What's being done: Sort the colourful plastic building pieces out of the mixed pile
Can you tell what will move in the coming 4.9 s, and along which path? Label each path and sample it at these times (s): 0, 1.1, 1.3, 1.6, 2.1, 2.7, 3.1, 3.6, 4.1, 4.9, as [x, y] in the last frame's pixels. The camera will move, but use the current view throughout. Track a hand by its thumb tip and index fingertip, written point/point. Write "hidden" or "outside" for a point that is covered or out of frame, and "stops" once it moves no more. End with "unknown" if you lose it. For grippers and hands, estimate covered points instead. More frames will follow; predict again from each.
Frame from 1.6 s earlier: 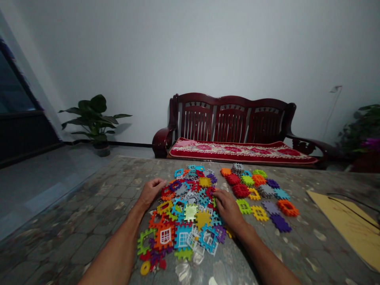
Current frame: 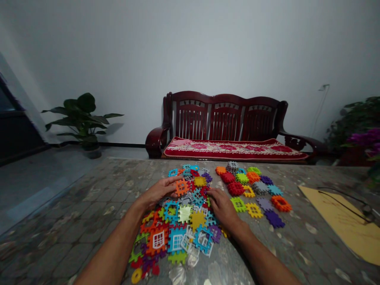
orange window-grid tile: [181, 188] [199, 191] [202, 190] [204, 190] [204, 192] [205, 191] [205, 190] [205, 190] hidden hidden
solid yellow square tile: [198, 220] [198, 220] [198, 220] [198, 220] [198, 220] [198, 220] [199, 221] [200, 205] [203, 190] [202, 195]
left hand: [181, 187]/[184, 178] [178, 177]/[179, 172] [158, 173]/[159, 170] [156, 179]/[158, 177] [160, 184]/[163, 182] [161, 184]/[163, 181] [161, 184]/[163, 180] [161, 184]/[163, 181] [160, 184]/[163, 181] [170, 192]/[172, 181]
right hand: [212, 198]/[205, 194] [201, 200]/[201, 182] [203, 198]/[203, 181] [208, 197]/[208, 180] [208, 199]/[208, 180] [207, 199]/[204, 189] [200, 222]/[197, 208] [203, 200]/[201, 194] [214, 193]/[210, 186] [210, 198]/[205, 195]

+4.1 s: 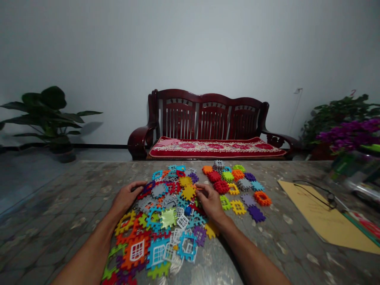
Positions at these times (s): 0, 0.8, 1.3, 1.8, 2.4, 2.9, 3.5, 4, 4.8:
solid grey square tile: [159, 190] [159, 190] [156, 185] [152, 180] [174, 195] [178, 198] [193, 187] stops
light blue open-frame tile: hidden [157, 201] [161, 190] [156, 194] stops
left hand: [143, 188]/[146, 184] [153, 196]/[156, 184] [156, 192]/[158, 188] [149, 178]/[149, 182] [172, 194]/[175, 188] [175, 197]/[178, 193] [145, 177]/[145, 176] [145, 184]/[146, 182] [148, 185]/[149, 183]
right hand: [199, 193]/[195, 187] [196, 199]/[190, 196] [196, 200]/[190, 196] [196, 199]/[190, 195] [178, 210]/[177, 185] [185, 202]/[179, 189] [197, 192]/[195, 177] [197, 191]/[195, 183] [198, 189]/[198, 183]

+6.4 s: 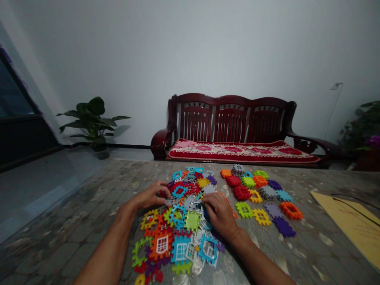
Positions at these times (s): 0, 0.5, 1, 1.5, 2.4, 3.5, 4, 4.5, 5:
light blue open-frame tile: [179, 192] [179, 192] [179, 192] [179, 188] [180, 186] [196, 192] [212, 186] [226, 181] [250, 170]
left hand: [166, 204]/[169, 199] [165, 205]/[168, 203] [167, 206]/[169, 201] [170, 201]/[171, 198] [173, 193]/[174, 190] [195, 189]/[194, 180] [197, 200]/[198, 181] [176, 173]/[175, 167] [159, 181]/[159, 177]
right hand: [207, 204]/[202, 204] [207, 204]/[202, 204] [207, 204]/[201, 204] [207, 205]/[201, 204] [208, 204]/[202, 204] [202, 209]/[198, 189] [198, 214]/[192, 193] [224, 188]/[222, 172] [253, 174]/[251, 164]

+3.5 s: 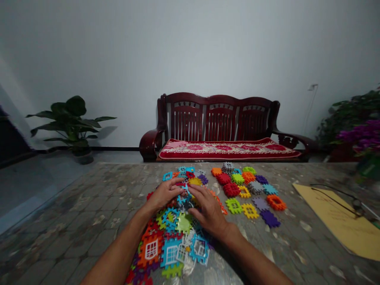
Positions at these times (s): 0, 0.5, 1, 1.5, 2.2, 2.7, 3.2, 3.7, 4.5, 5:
light blue open-frame tile: [185, 192] [200, 186] [215, 179] [239, 167] [236, 169] [236, 169] hidden hidden [236, 172] [236, 172]
left hand: [185, 190]/[185, 180] [188, 200]/[189, 181] [165, 175]/[165, 168] [148, 183]/[149, 180] stops
right hand: [193, 209]/[188, 189] [189, 214]/[182, 194] [214, 186]/[212, 170] [242, 170]/[240, 162] [240, 172]/[234, 166] [239, 173]/[232, 167] unknown

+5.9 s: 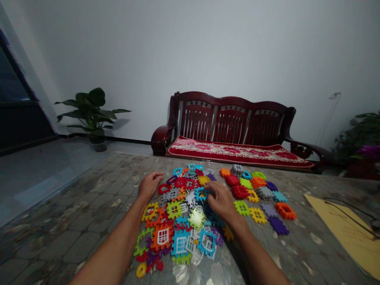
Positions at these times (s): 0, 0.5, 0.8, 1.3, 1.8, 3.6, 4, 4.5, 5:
light blue round-hole tile: [202, 195] [201, 195] [201, 194] [205, 192] [206, 193] [257, 167] [247, 171] [246, 172] [246, 174]
right hand: [212, 197]/[205, 190] [206, 202]/[202, 184] [207, 202]/[202, 183] [211, 200]/[209, 178] [209, 201]/[206, 180] [254, 171]/[256, 162] [251, 174]/[246, 165] [249, 176]/[242, 168] [232, 177]/[227, 172]

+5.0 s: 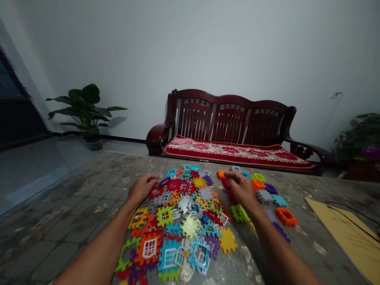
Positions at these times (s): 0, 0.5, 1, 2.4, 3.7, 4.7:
solid light blue square tile: [170, 256] [170, 256] [168, 255] [189, 211] [192, 209] [195, 203]
right hand: [229, 179]/[224, 174] [195, 210]/[190, 205] [165, 275]/[162, 235] [197, 213]/[191, 202] [186, 210]/[183, 199] [171, 246]/[168, 227]

